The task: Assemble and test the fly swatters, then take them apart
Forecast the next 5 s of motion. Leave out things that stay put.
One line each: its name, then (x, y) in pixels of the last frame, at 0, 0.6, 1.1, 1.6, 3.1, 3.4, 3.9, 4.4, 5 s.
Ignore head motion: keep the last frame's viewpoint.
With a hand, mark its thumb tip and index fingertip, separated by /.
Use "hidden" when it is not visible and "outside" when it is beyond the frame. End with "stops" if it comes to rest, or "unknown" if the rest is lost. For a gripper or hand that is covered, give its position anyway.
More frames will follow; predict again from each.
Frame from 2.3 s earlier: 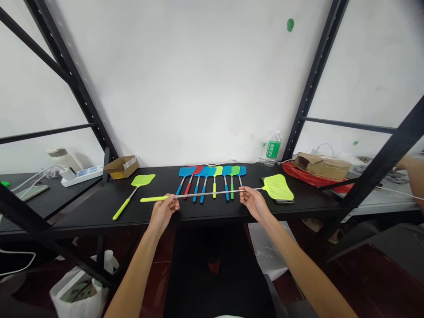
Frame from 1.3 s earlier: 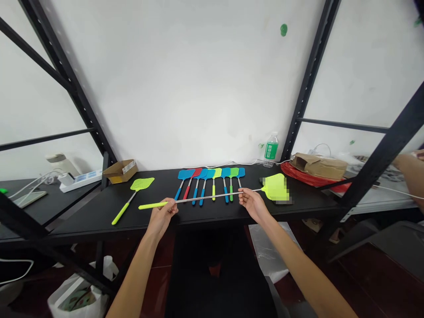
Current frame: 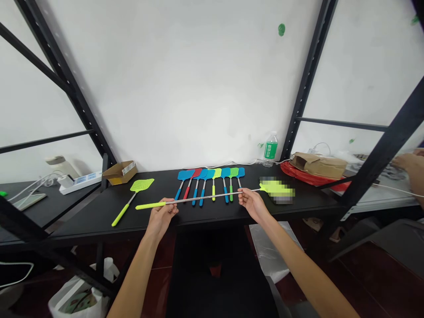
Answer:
lime green telescopic fly swatter: (216, 196) (216, 196) (219, 191) (232, 191) (225, 201) (223, 200) (222, 206) (233, 204) (231, 208)
left hand: (175, 205)/(173, 202) (173, 200)/(170, 206) (167, 196)/(165, 196) (175, 205)/(176, 201) (153, 225)/(156, 214) (166, 219)/(169, 212) (173, 220)/(177, 215) (180, 220)/(185, 212) (202, 218)/(207, 213)
right hand: (243, 189)/(240, 191) (244, 189)/(240, 191) (266, 179)/(259, 178) (277, 174)/(273, 174) (294, 183)/(295, 177) (276, 185)/(275, 183) (267, 196)/(263, 189) (277, 194)/(273, 189) (254, 201)/(246, 198)

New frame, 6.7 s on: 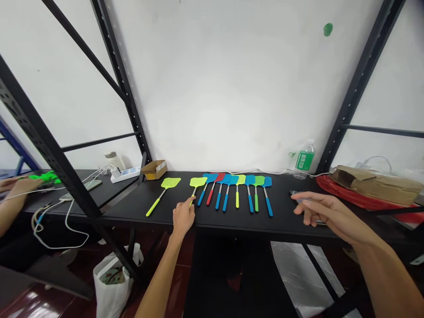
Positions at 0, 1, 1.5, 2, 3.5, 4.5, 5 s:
lime green telescopic fly swatter: (163, 193) (167, 194) (205, 168) (286, 207) (270, 208) (283, 218) (278, 214)
left hand: (192, 205)/(195, 198) (163, 200)/(161, 199) (198, 179)/(196, 177) (257, 223)/(259, 220) (228, 210)/(227, 210) (236, 216)/(234, 217) (225, 211)/(224, 210)
right hand: (304, 202)/(291, 197) (293, 200)/(285, 200) (306, 194)/(298, 194) (274, 199)/(263, 213) (281, 197)/(286, 215) (261, 209)/(273, 231) (267, 205)/(279, 225)

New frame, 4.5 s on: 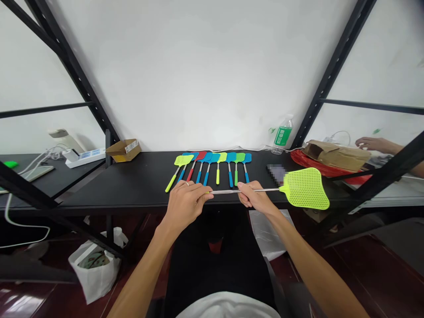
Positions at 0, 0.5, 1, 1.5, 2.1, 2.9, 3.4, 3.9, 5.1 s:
lime green telescopic fly swatter: (257, 190) (253, 186) (244, 186) (245, 182) (265, 187) (252, 185) (223, 178) (229, 180) (233, 181)
left hand: (212, 193)/(211, 194) (201, 188)/(200, 188) (192, 186)/(193, 186) (186, 180)/(181, 173) (231, 191)/(234, 191) (215, 184)/(218, 194) (182, 175)/(190, 184) (191, 180)/(193, 188) (190, 182)/(194, 182)
right hand: (238, 183)/(248, 203) (244, 179)/(254, 197) (244, 178)/(250, 195) (244, 176)/(242, 190) (237, 182)/(242, 200) (241, 180)/(238, 192) (251, 173)/(245, 176) (254, 173)/(248, 177) (256, 171)/(250, 177)

